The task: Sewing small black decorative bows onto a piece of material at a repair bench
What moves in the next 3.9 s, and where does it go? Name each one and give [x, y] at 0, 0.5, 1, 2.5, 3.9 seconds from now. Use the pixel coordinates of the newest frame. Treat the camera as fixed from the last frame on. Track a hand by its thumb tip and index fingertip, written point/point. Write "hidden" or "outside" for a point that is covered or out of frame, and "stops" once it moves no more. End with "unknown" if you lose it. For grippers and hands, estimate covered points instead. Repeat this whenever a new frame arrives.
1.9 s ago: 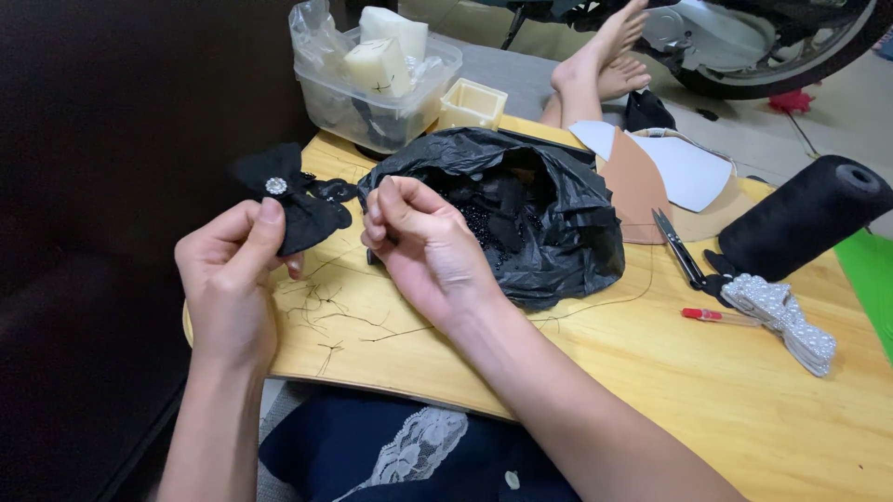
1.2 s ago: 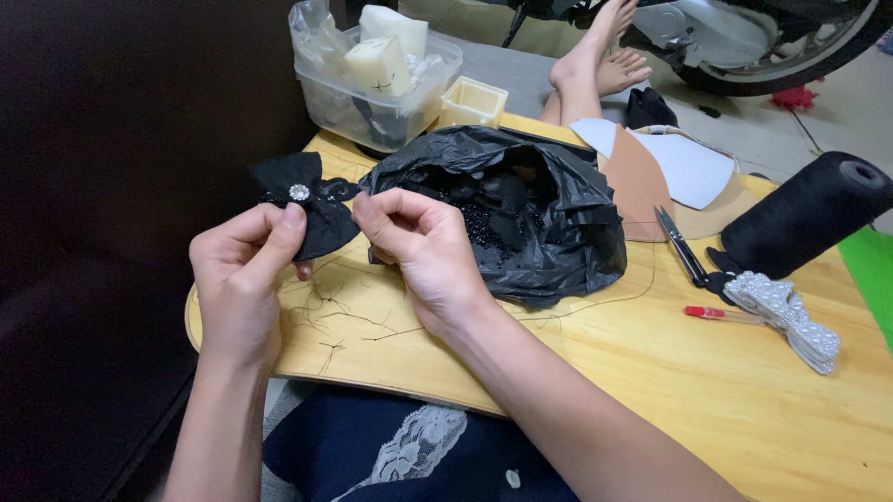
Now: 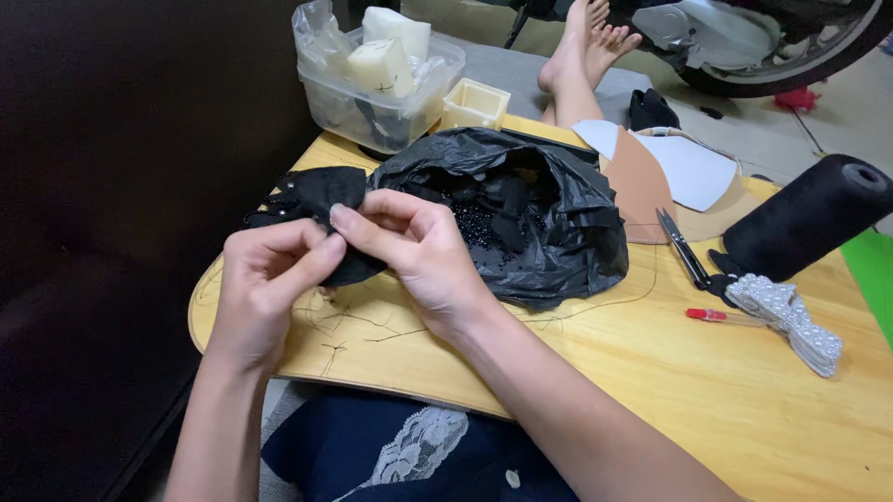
black fabric bow with rhinestone: [332, 223] [326, 252] [305, 264] [301, 286] [332, 210]
left hand: [336, 242]/[333, 274] [322, 216]/[331, 230] [303, 228]/[307, 237] [310, 258]/[306, 266] [314, 228]/[303, 231]
right hand: [339, 217]/[339, 209] [331, 224]/[336, 232] [355, 191]/[362, 229] [325, 225]/[324, 215] [381, 176]/[353, 226]

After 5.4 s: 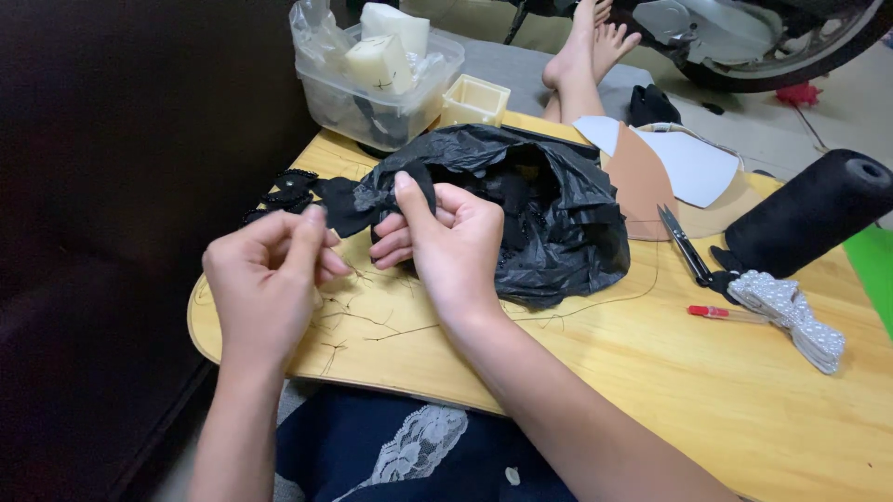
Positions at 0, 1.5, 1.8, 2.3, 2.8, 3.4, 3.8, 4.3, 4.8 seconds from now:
black fabric bow with rhinestone: [374, 198] [358, 202] [353, 206] [350, 204] [343, 209] [339, 213] [340, 210] [341, 212] [350, 218]
left hand: [319, 209]/[338, 240] [318, 213]/[313, 212] [301, 214]/[317, 222] [303, 207]/[307, 209] [301, 208]/[299, 202] [285, 208]/[291, 215] [265, 205]/[277, 217] [261, 208]/[271, 219] [251, 211]/[266, 224]
right hand: [397, 175]/[386, 219] [379, 177]/[374, 217] [371, 183]/[366, 220] [365, 186]/[361, 216] [361, 201]/[354, 213] [359, 204]/[351, 214] [364, 195]/[354, 217] [366, 193]/[356, 218] [378, 194]/[366, 221]

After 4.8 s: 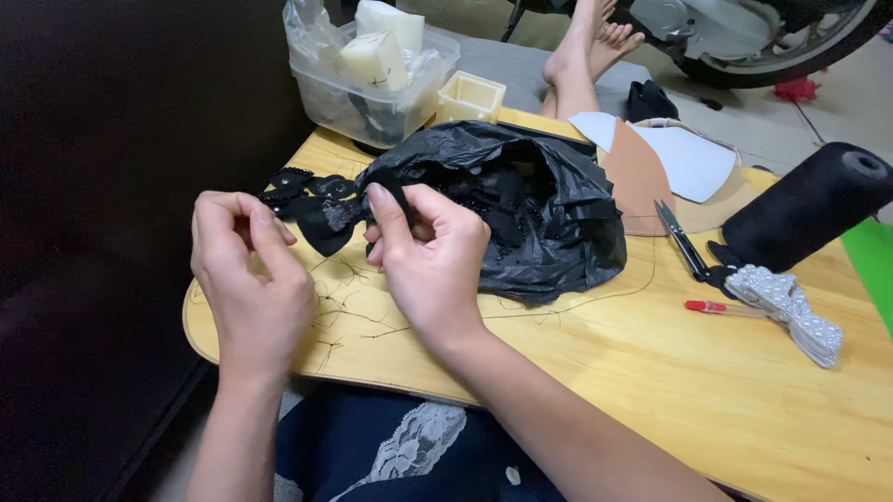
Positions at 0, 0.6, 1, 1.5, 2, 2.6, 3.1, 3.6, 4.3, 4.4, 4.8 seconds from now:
black fabric bow with rhinestone: [349, 213] [352, 217] [355, 198] [293, 214] [332, 270] [322, 279] [317, 287] [320, 258] stops
sewing needle with black thread: hidden hidden hidden hidden hidden [397, 170] [338, 203] [334, 204] [329, 204] [327, 205] [327, 212]
left hand: [250, 208]/[264, 220] [268, 206]/[282, 215] [275, 197]/[293, 204] [268, 202]/[288, 210] [324, 240]/[335, 263] [315, 247]/[315, 286] [318, 253]/[312, 288] [306, 227]/[322, 234] [315, 216]/[320, 215] [313, 214]/[319, 216] [314, 211]/[319, 207]
right hand: [377, 190]/[365, 217] [377, 197]/[368, 221] [377, 180]/[367, 196] [353, 247]/[304, 237] [365, 191]/[354, 202] [396, 173]/[387, 198] [334, 213]/[340, 224] [328, 209]/[339, 189] [341, 213]/[340, 197] [342, 209]/[339, 202] [343, 209]/[337, 213]

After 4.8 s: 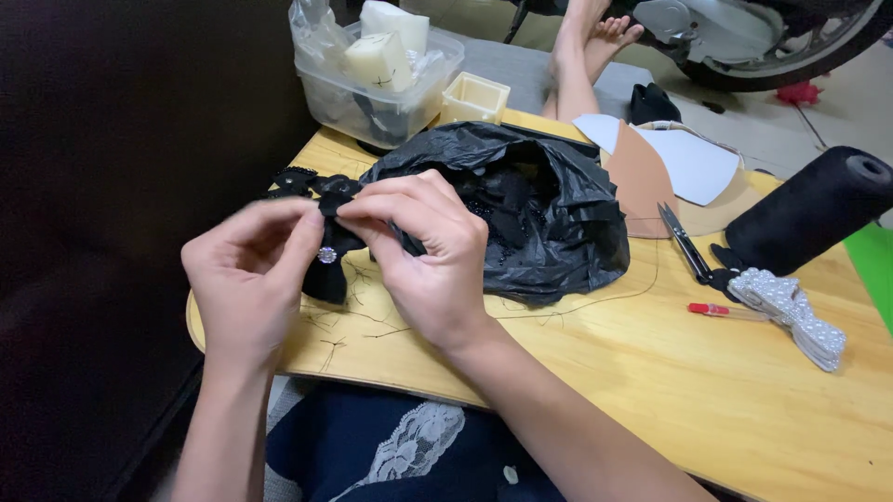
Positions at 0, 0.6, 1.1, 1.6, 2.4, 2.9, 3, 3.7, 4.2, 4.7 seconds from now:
black fabric bow with rhinestone: [328, 254] [333, 260] [335, 266] [334, 264] [337, 274] [350, 280] [351, 280] [314, 261] [283, 253] [320, 260]
sewing needle with black thread: [329, 211] [342, 206] [339, 205] [343, 202] [402, 163] [369, 190] [368, 192] hidden hidden hidden
left hand: [316, 210]/[322, 206] [327, 224]/[326, 212] [328, 227]/[330, 218] [329, 227]/[330, 217] [338, 237]/[338, 231] [354, 247]/[354, 239] [354, 245]/[356, 242] [306, 223]/[303, 215] [271, 201]/[261, 210] [314, 214]/[303, 214]
right hand: [346, 209]/[340, 212] [358, 204]/[356, 220] [357, 207]/[352, 215] [356, 201]/[354, 200] [398, 169]/[392, 191] [374, 190]/[371, 225] [365, 186]/[360, 219] [413, 162]/[421, 206] [345, 249]/[349, 204] [328, 237]/[329, 211]

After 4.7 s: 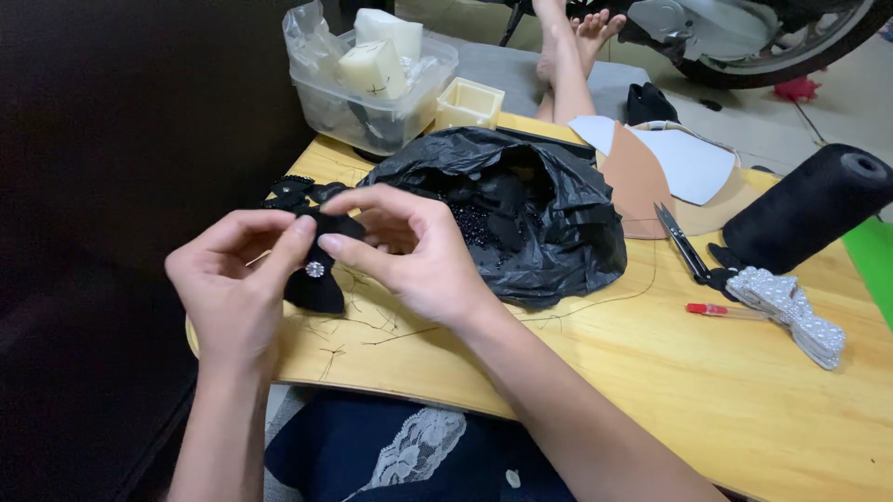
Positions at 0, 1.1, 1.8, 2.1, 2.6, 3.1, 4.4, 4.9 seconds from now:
black fabric bow with rhinestone: [317, 266] [323, 268] [315, 276] [335, 239] [338, 202] [395, 186] [364, 221] [348, 242]
left hand: [310, 221]/[299, 221] [333, 225]/[332, 225] [315, 214]/[319, 221] [254, 198]/[265, 202] [316, 214]/[335, 231] [249, 225]/[265, 269] [255, 210]/[265, 223] [305, 212]/[311, 220]
right hand: [323, 244]/[324, 218] [343, 248]/[346, 257] [330, 251]/[334, 265] [361, 200]/[358, 225] [381, 183]/[368, 207] [409, 163]/[412, 184] [373, 190]/[375, 214] [348, 208]/[354, 234]

